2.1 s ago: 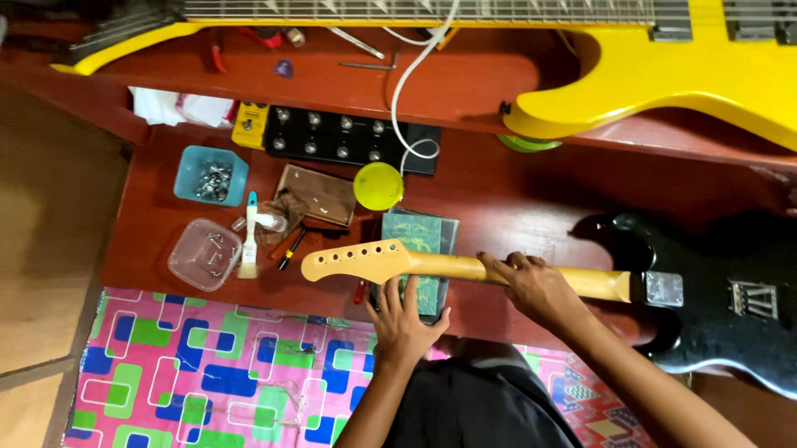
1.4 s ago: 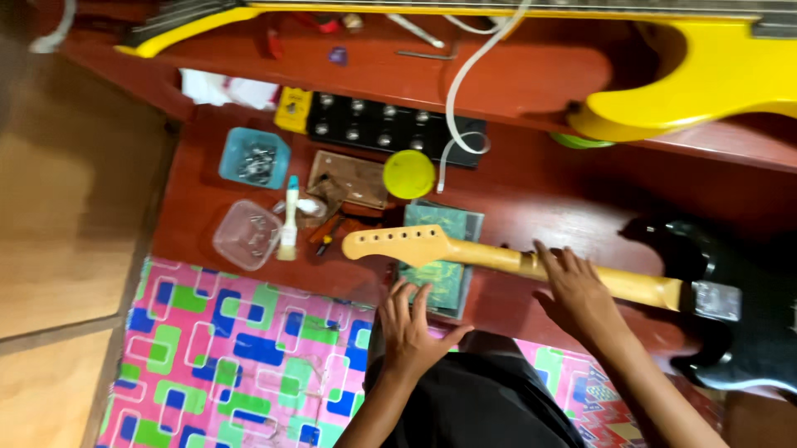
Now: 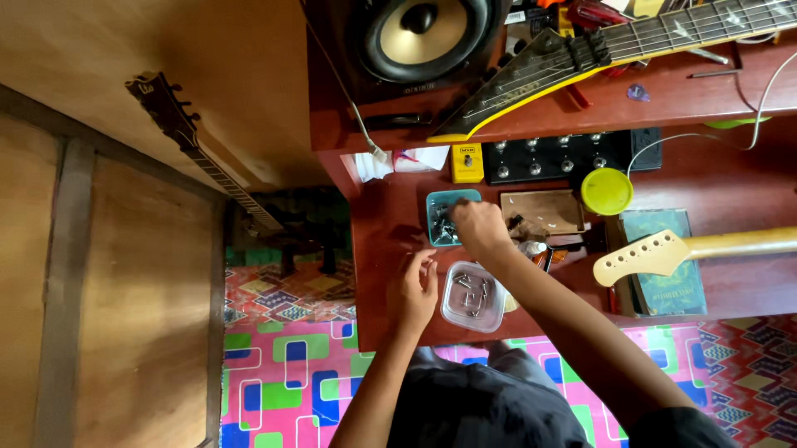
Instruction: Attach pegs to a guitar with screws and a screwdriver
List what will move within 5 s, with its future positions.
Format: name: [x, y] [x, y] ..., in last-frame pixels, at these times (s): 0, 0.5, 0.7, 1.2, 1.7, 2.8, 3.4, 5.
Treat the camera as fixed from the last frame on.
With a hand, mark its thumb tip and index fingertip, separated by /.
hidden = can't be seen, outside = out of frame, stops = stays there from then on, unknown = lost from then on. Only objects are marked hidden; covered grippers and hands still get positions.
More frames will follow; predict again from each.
blue plastic tub of tuning pegs: [446, 217] [446, 217] [452, 216] [419, 232] [403, 296] [459, 294] stops
clear plastic tub of screws: [473, 296] [473, 296] [473, 296] [471, 295] [442, 236] [435, 235] stops
chrome tuning peg: hidden [506, 274] [521, 305] hidden hidden hidden hidden hidden
left hand: [433, 265]/[435, 253] [440, 249]/[446, 235] [441, 249]/[436, 247] [411, 266]/[410, 264] [394, 331]/[393, 329] [440, 365]/[430, 334] [489, 447]/[497, 438] outside
right hand: [468, 221]/[462, 225] [502, 267]/[504, 254] [526, 304]/[521, 296] [485, 314]/[490, 327] [467, 250]/[476, 260] outside outside outside

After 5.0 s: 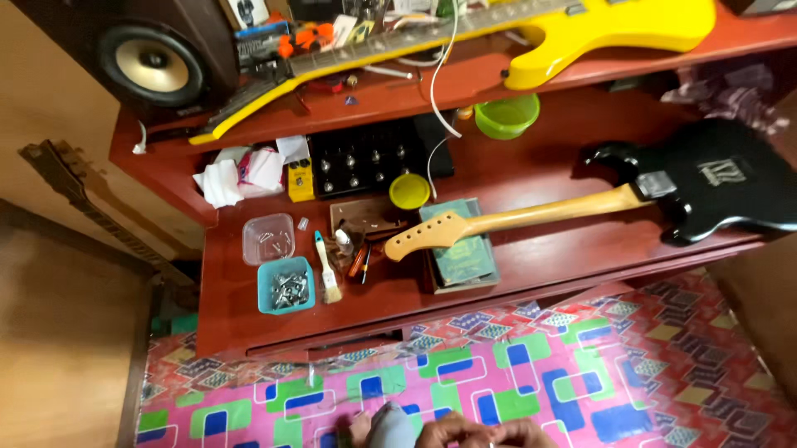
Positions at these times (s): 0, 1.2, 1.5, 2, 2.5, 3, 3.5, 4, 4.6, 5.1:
stack of books with green cover: [458, 249] [458, 249] [458, 249] [458, 249] [458, 249] [471, 236] [470, 211] [478, 230] [497, 227] [497, 239]
black electric guitar with maple neck: [598, 203] [598, 203] [598, 203] [598, 203] [595, 225] [598, 222] [597, 224] [598, 219] [594, 228] [595, 229]
chrome tuning peg: hidden [442, 220] [446, 219] [444, 213] [444, 219] [442, 211] [445, 207] [443, 200] [443, 206] [444, 212]
left hand: [488, 426]/[492, 431] [442, 200]/[443, 196] [445, 198]/[446, 193] [437, 197]/[432, 193] [460, 201]/[434, 216] [461, 193]/[440, 209] [461, 194]/[435, 211] [461, 187]/[441, 200] [456, 192]/[438, 206] [447, 191]/[440, 190]
right hand: [489, 438]/[490, 441] [450, 215]/[442, 207] [450, 215]/[442, 209] [467, 213]/[459, 209] [462, 212]/[466, 199] [469, 206]/[465, 194] [478, 293]/[512, 232] [434, 284]/[431, 260] [476, 283]/[463, 256] [460, 293]/[448, 281]

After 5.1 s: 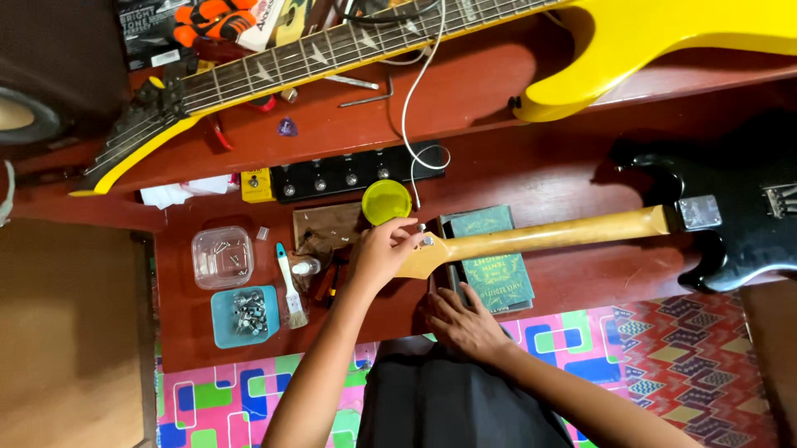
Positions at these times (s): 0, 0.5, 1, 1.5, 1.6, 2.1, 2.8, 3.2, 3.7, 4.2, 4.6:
red-handled screwdriver: hidden hidden [299, 346] [155, 357] [162, 350] [196, 347] [153, 369] [356, 300] [420, 245] stops
left hand: [424, 235]/[418, 223] [390, 270]/[394, 263] [301, 369]/[295, 329] [162, 359]/[169, 346] [174, 349]/[185, 341] [206, 348]/[212, 337] [169, 364]/[169, 352] [358, 301]/[361, 291] [418, 251]/[428, 233] [419, 251]/[429, 236] [410, 253]/[425, 239]
right hand: [436, 328]/[424, 312] [425, 335]/[411, 328] [297, 355]/[303, 342] [212, 331]/[215, 323] [222, 319]/[223, 319] [252, 306]/[254, 311] [223, 336]/[230, 331] [424, 282]/[429, 275] [441, 249]/[440, 244] stops

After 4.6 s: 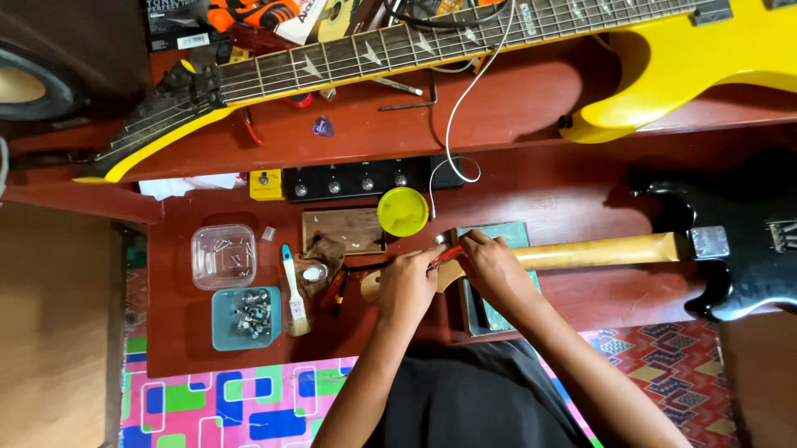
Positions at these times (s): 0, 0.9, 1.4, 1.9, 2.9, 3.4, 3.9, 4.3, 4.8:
red-handled screwdriver: [445, 256] [455, 260] [459, 257] [464, 244] [511, 245] [498, 246] [486, 255] [486, 244] [478, 244]
left hand: [430, 265]/[446, 251] [447, 263]/[456, 252] [452, 267]/[460, 256] [453, 263]/[444, 268] [451, 255]/[451, 243] [454, 256]/[452, 245] [465, 250]/[468, 225] [498, 244]/[499, 220] [480, 244]/[497, 234]
right hand: [460, 260]/[460, 254] [460, 263]/[466, 265] [460, 262]/[463, 263] [456, 252]/[461, 243] [519, 241]/[515, 237] [495, 240]/[503, 239] [470, 256]/[498, 255] [486, 260]/[490, 244] [496, 243]/[481, 238]

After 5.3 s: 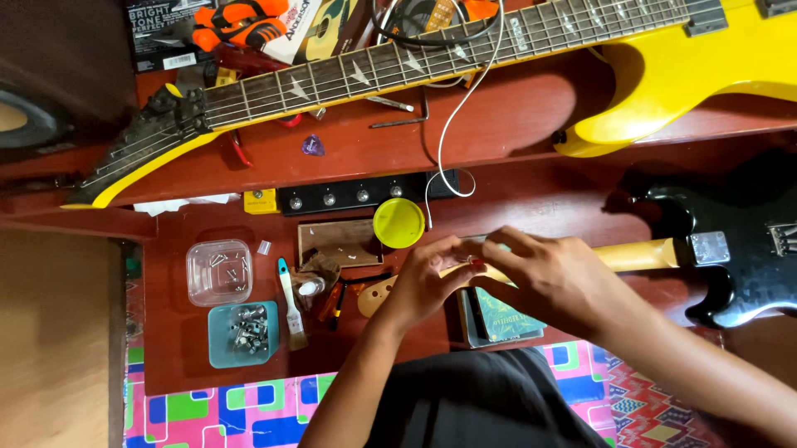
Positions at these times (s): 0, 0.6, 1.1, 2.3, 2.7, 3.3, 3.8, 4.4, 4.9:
red-handled screwdriver: [476, 264] [478, 255] [478, 257] [470, 256] [508, 247] [518, 276] [204, 344] [117, 358] [143, 353]
left hand: [483, 270]/[486, 254] [485, 273]/[486, 246] [481, 270]/[486, 259] [475, 263]/[485, 260] [448, 240]/[447, 230] [441, 270]/[436, 256] [189, 384]/[214, 378] [129, 384]/[160, 384] [164, 406]/[186, 397]
right hand: [484, 276]/[489, 267] [490, 259]/[503, 258] [481, 260]/[490, 258] [490, 263]/[498, 263] [510, 244]/[520, 235] [506, 264]/[507, 289] [242, 346]/[230, 335] [198, 345]/[197, 349] [165, 431]/[167, 431]

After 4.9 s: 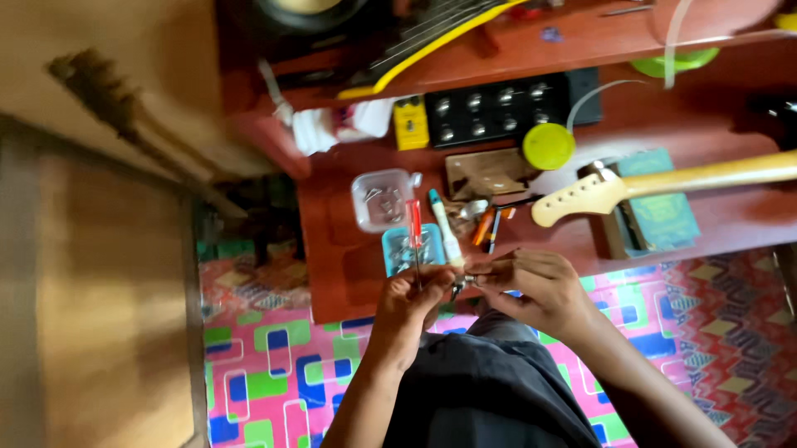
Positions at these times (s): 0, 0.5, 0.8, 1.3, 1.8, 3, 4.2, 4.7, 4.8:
red-handled screwdriver: [415, 236] [568, 175] [585, 149] [569, 160] [575, 159] [377, 267] [357, 266] [365, 264] [365, 262]
chrome tuning peg: [462, 284] [590, 200] [596, 176] [582, 183] [581, 184] [590, 179] stops
left hand: [448, 279]/[457, 275] [614, 215]/[604, 204] [623, 177]/[604, 167] [601, 182]/[586, 176] [600, 183]/[587, 178] [392, 285]/[402, 279] [376, 284]/[376, 283] [388, 283]/[382, 281] [386, 283]/[380, 282]
right hand: [477, 288]/[482, 286] [618, 190]/[602, 186] [621, 160]/[611, 159] [595, 164]/[582, 166] [595, 168]/[586, 167] [467, 256]/[466, 253] [416, 255]/[416, 260] [436, 252]/[438, 256] [432, 250]/[435, 257]

